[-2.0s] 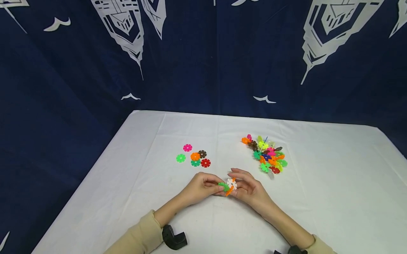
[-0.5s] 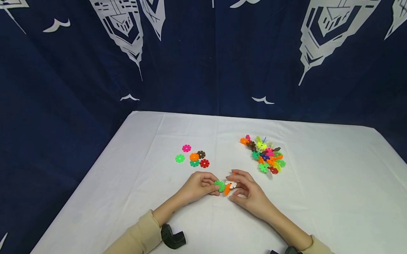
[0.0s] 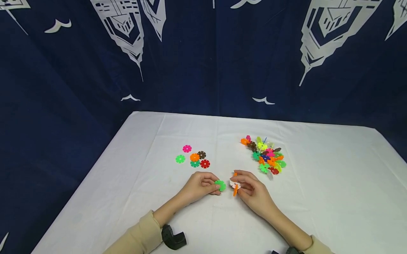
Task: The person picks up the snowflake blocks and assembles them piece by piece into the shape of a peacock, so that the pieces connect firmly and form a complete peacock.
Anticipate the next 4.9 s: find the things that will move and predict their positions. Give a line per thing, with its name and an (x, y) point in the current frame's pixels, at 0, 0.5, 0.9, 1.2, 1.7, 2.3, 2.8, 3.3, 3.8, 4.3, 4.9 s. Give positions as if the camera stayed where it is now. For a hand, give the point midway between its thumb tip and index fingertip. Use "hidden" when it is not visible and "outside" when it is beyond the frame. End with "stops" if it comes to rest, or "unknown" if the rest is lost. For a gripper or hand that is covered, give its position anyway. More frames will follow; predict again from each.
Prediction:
white and orange snowflake block assembly: (235, 185) (232, 185) (234, 186) (234, 184) (233, 182) (233, 184) (234, 182) (237, 180) (240, 179) stops
right hand: (239, 186) (239, 184) (242, 183) (243, 181) (240, 184) (241, 184) (241, 184) stops

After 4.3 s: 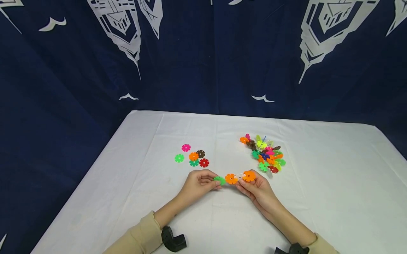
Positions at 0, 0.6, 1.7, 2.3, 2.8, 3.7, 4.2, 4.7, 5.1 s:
white and orange snowflake block assembly: (240, 177) (239, 179) (239, 185) stops
right hand: (246, 179) (244, 182) (232, 183) stops

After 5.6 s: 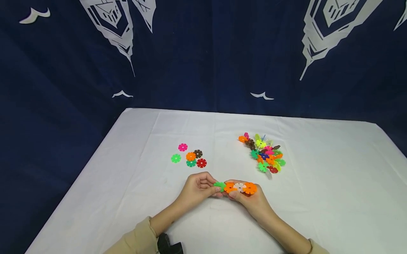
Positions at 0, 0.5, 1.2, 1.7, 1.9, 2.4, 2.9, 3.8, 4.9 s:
light green snowflake block: (219, 186) (220, 186) (217, 181) (212, 173) (214, 167) (209, 170) (212, 166) stops
white and orange snowflake block assembly: (240, 188) (239, 188) (236, 185) (227, 182) (229, 178) (224, 181) (223, 181) (222, 181) (219, 184)
left hand: (224, 189) (224, 190) (222, 183) (216, 170) (223, 177) (233, 188) (228, 188) (228, 189) (223, 193)
right hand: (231, 188) (231, 190) (231, 185) (233, 185) (236, 182) (234, 186) (237, 186) (236, 187) (232, 186)

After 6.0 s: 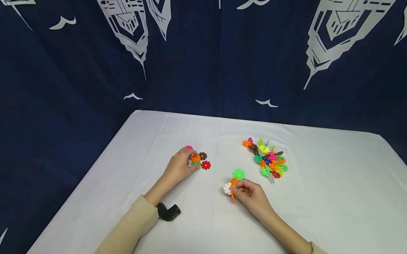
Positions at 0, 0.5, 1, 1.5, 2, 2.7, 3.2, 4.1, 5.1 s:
light green snowflake block: (238, 174) (239, 175) (240, 175) (241, 174) (243, 176) (246, 181) (245, 181) (244, 184) (245, 177)
orange snowflake block: (196, 158) (193, 160) (195, 159) (213, 182) (221, 192) (220, 193) (219, 189) (221, 188) (225, 185)
left hand: (203, 161) (201, 161) (201, 156) (219, 174) (227, 189) (226, 189) (226, 187) (226, 187) (238, 185)

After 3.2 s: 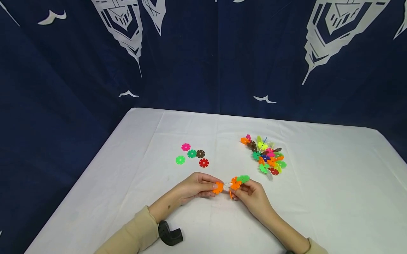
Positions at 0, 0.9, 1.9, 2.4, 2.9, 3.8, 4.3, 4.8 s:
light green snowflake block: (243, 179) (242, 182) (243, 175) (233, 176) (227, 176) stops
left hand: (224, 185) (224, 185) (237, 183) (234, 182) (230, 181) (231, 184) (231, 185) (234, 186)
right hand: (236, 188) (235, 190) (238, 185) (233, 186) (234, 178) (228, 179) (228, 180) unknown

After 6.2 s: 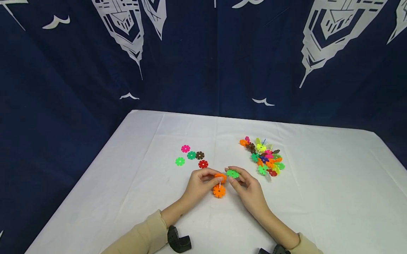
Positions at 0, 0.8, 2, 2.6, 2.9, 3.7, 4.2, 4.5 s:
white and orange snowflake block assembly: (220, 185) (220, 184) (220, 186) (220, 187) (209, 189) (220, 183) stops
left hand: (226, 178) (224, 176) (226, 179) (223, 174) (211, 184) (221, 177) stops
right hand: (232, 174) (237, 175) (236, 175) (238, 173) (240, 172) (236, 174) stops

